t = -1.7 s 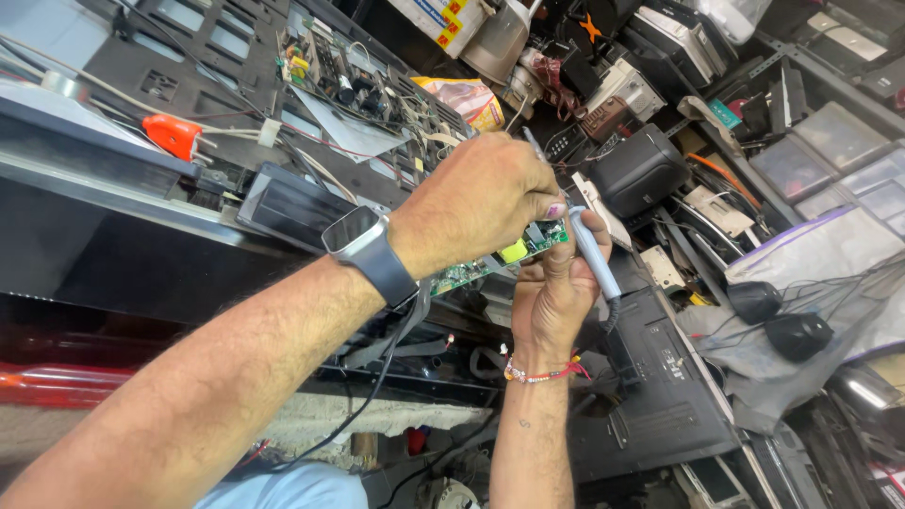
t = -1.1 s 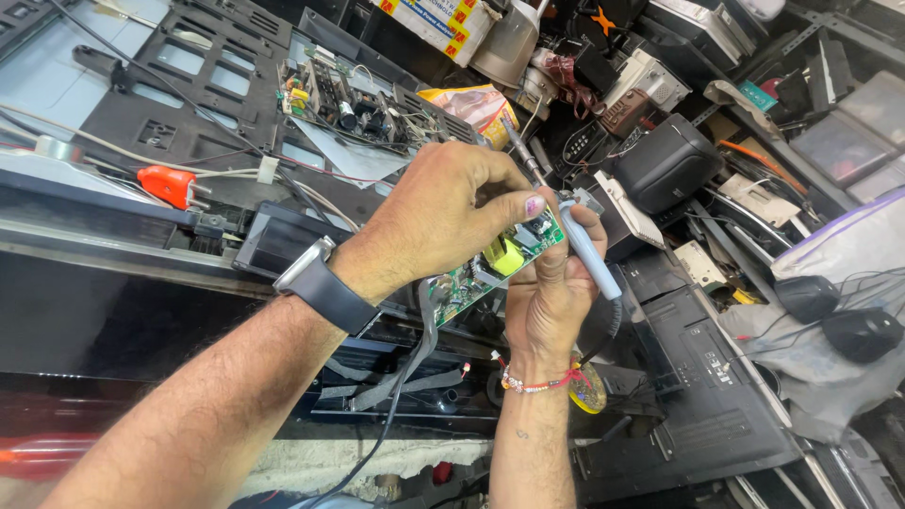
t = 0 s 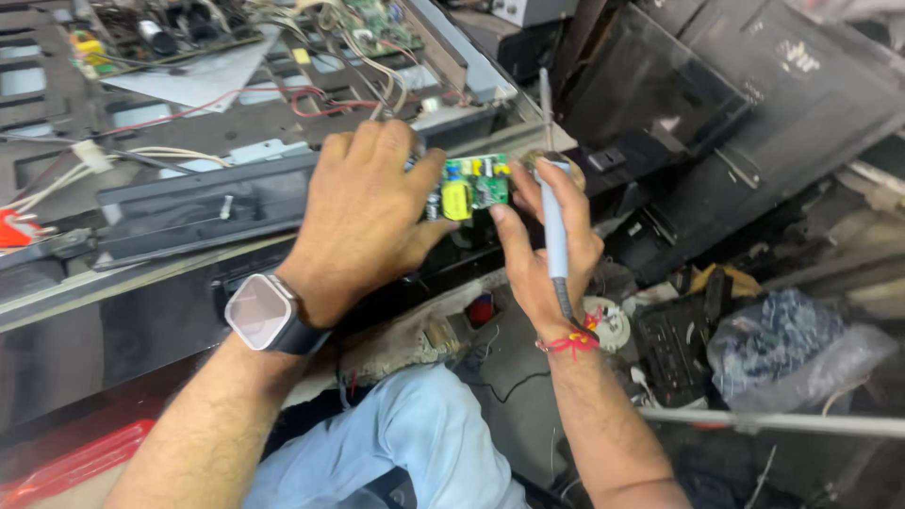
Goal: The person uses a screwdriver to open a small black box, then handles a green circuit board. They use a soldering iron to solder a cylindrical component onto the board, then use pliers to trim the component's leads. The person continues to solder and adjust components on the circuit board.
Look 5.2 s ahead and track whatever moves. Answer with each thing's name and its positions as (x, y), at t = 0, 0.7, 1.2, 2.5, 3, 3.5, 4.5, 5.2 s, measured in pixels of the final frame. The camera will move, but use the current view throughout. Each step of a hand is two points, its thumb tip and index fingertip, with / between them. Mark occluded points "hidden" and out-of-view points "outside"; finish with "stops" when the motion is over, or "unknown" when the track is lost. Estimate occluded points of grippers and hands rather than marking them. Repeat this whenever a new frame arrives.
green circuit board with yellow transformer: (452, 191) (425, 187) (425, 187) (425, 187) (425, 187) (425, 187) (441, 186) (378, 172)
soldering iron with pale blue handle: (553, 205) (642, 306) (594, 265) hidden hidden hidden (589, 279) (589, 279)
black cylindrical capacitor: hidden hidden (354, 489) outside outside hidden hidden hidden
red and yellow cutting pliers: hidden hidden hidden hidden hidden outside (539, 394) (481, 267)
left hand: (448, 226)/(438, 157) (424, 260)/(416, 202) (368, 492)/(351, 475) unknown
right hand: (507, 209)/(547, 165) (664, 317)/(642, 289) (607, 269)/(585, 256) (439, 410)/(443, 391) (437, 406)/(443, 391) (369, 470)/(399, 363) (541, 466)/(508, 365) (459, 337)/(477, 210)

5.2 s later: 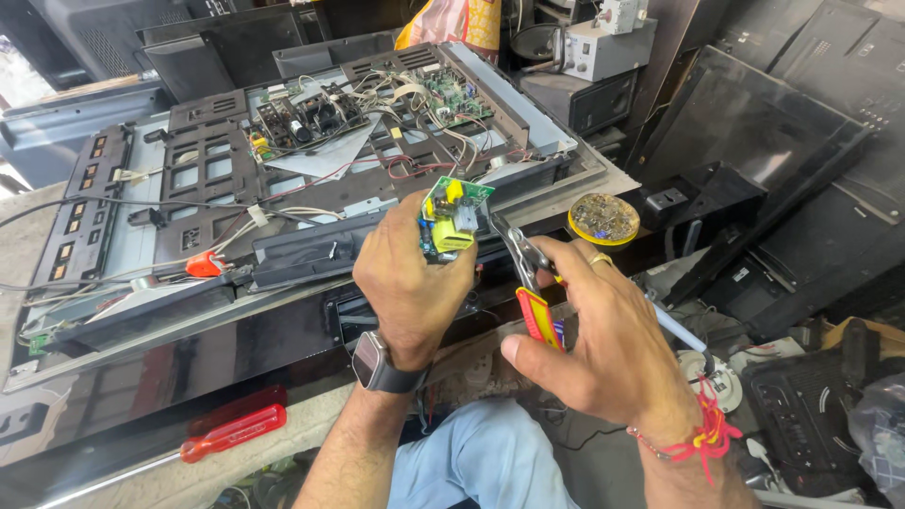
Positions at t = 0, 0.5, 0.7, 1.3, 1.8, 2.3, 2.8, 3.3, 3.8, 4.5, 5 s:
green circuit board with yellow transformer: (452, 218) (441, 241) (440, 245) (419, 259) (419, 243) (442, 210) (509, 235) (519, 240) (540, 241) (569, 237) (562, 198)
red and yellow cutting pliers: (530, 290) (522, 303) (521, 313) (526, 331) (533, 362) (537, 376) outside (508, 502) (500, 499) (485, 501) (487, 488)
left hand: (463, 236)/(428, 194) (459, 245)/(430, 219) (458, 252)/(428, 226) (452, 253)/(418, 241) (458, 235)/(405, 220) (483, 226)/(421, 166) (512, 280)/(511, 191) (517, 273)/(508, 212) (522, 276)/(518, 217) (525, 278)/(516, 229) (512, 257)/(493, 230)
right hand: (511, 347)/(528, 243) (492, 359)/(525, 234) (478, 359)/(527, 235) (476, 365)/(501, 274) (483, 407)/(487, 292) (500, 409)/(521, 296) outside/(503, 485) (512, 492)/(518, 463) (514, 481)/(514, 461) (512, 476)/(511, 458) (530, 450)/(531, 433)

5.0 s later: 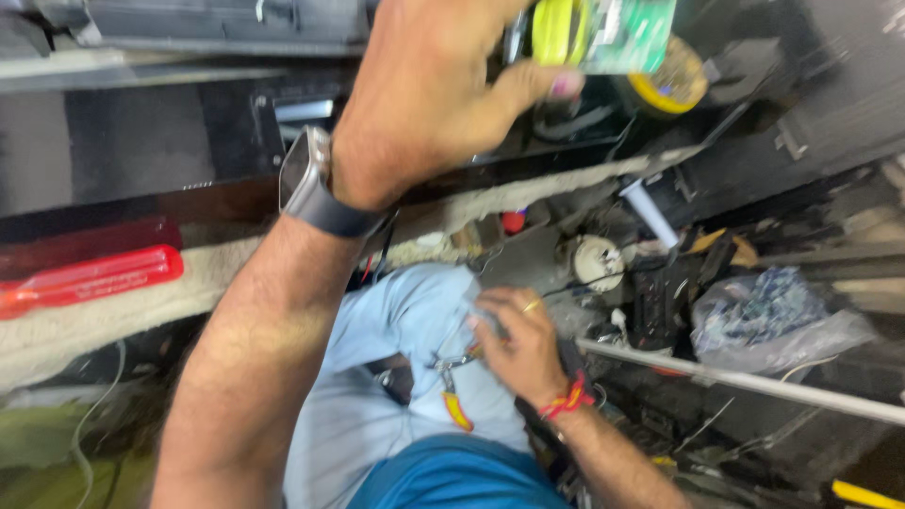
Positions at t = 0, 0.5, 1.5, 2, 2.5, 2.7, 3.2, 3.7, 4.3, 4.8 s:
green circuit board with yellow transformer: (580, 34) (574, 35) hidden hidden (457, 42) (578, 99) (575, 82) (569, 90) (561, 97) (555, 92)
black cylindrical capacitor: hidden hidden outside outside (98, 245) (298, 197) (701, 99) (628, 104) (595, 110) (585, 99)
left hand: (555, 92)/(536, 41) (560, 79)/(536, 13) unknown
right hand: (475, 320)/(481, 304) (489, 267)/(493, 258) unknown

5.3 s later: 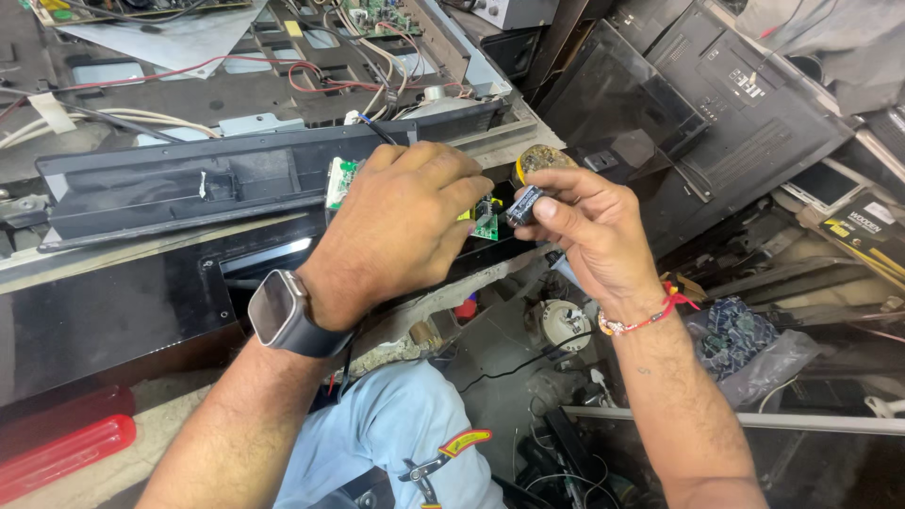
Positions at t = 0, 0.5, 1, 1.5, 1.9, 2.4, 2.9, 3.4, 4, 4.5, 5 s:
green circuit board with yellow transformer: (475, 215) (483, 252) (487, 254) (483, 248) (479, 249) (493, 193) (498, 199) (502, 215) (503, 222) stops
black cylindrical capacitor: (523, 205) (514, 206) (499, 211) (548, 224) (569, 150) (583, 137) (572, 158) (544, 193) (530, 205) stops
left hand: (468, 227)/(484, 193) (483, 230)/(490, 209) (478, 232)/(480, 212) (465, 278)/(470, 231) (448, 267)/(473, 229) (491, 238)/(488, 166) (492, 244)/(488, 176) (488, 240)/(489, 176) (494, 233)/(482, 189) (495, 230)/(482, 188) (497, 225)/(481, 181)
right hand: (543, 205)/(533, 176) (534, 208)/(520, 181) (520, 210)/(507, 187) (561, 235)/(563, 205) (581, 153)/(583, 126) (588, 144)/(590, 121) (581, 166)/(585, 145) (565, 201)/(566, 176) (549, 212)/(549, 190) stops

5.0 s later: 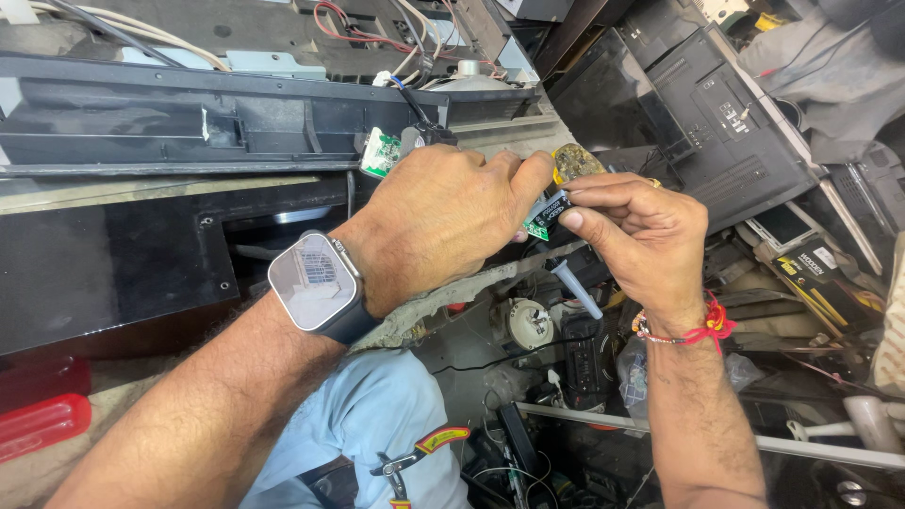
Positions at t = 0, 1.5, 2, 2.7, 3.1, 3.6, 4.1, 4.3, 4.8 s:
green circuit board with yellow transformer: (533, 223) (508, 177) (513, 166) (480, 61) (419, 29) (419, 30) (413, 38) (417, 40) (470, 70)
soldering iron with pale blue handle: (570, 280) (570, 280) (570, 280) (667, 354) (608, 250) (557, 207) (558, 205) (559, 206) (572, 220)
black cylindrical capacitor: (553, 208) (553, 179) (556, 162) (510, 28) outside outside outside outside (500, 25)
left hand: (523, 223)/(516, 173) (496, 209)/(565, 144) (514, 204)/(567, 128) (485, 99)/outside (437, 47)/outside (437, 51)/outside (431, 55)/outside (438, 54)/outside (491, 105)/outside
right hand: (571, 219)/(575, 195) (630, 259)/(653, 233) (591, 315)/(547, 328) (690, 354)/(673, 351) (607, 268)/(596, 250) (544, 221)/(535, 188) (545, 221)/(540, 188) (542, 221)/(541, 188) (570, 238)/(563, 205)

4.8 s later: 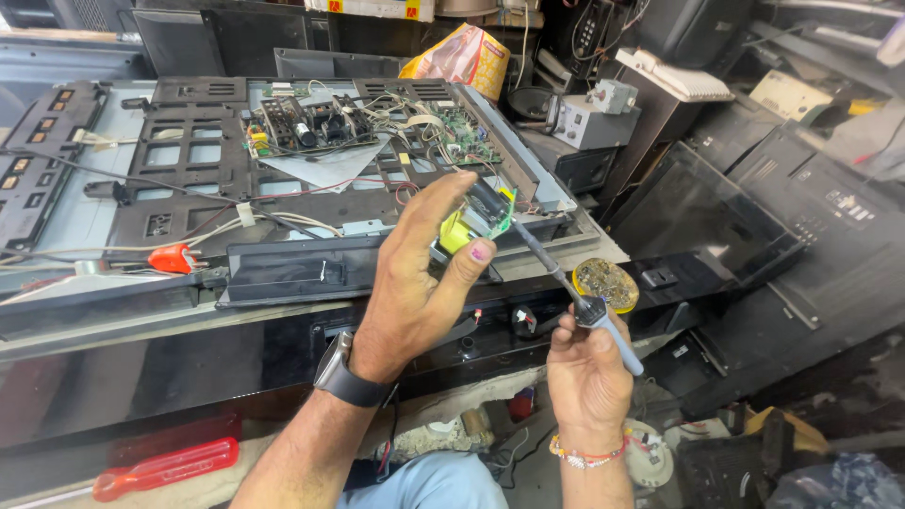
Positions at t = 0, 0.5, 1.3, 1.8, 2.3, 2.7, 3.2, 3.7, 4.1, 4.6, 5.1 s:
green circuit board with yellow transformer: (470, 226) (497, 229) (489, 219) (491, 217) (475, 217) (478, 213) (479, 214) (458, 217) (442, 234) (438, 230) (426, 223)
soldering iron with pale blue handle: (600, 321) (614, 311) (615, 303) (618, 298) (625, 300) (633, 302) (547, 219) (546, 211) (543, 204) (543, 201) (682, 270)
black cylindrical capacitor: (485, 199) (490, 198) (488, 194) (491, 192) (474, 188) (477, 187) (479, 191) (459, 187) (457, 187) (450, 182) (438, 169)
left hand: (487, 245)/(464, 176) (499, 222)/(487, 175) (489, 211)/(491, 167) (486, 206)/(490, 160) (480, 203)/(479, 158) (479, 202)/(483, 157) (477, 207)/(478, 161) (451, 209)/(461, 160) (445, 206)/(466, 157) (453, 200)/(453, 160) (442, 180)/(447, 145)
right hand: (604, 338)/(599, 309) (632, 329)/(624, 304) (639, 320)/(626, 298) (641, 314)/(627, 294) (652, 313)/(634, 292) (671, 337)/(666, 271) (493, 245)/(565, 196) (476, 235)/(551, 190) (469, 231)/(550, 188) (471, 226)/(548, 184) (665, 293)/(701, 274)

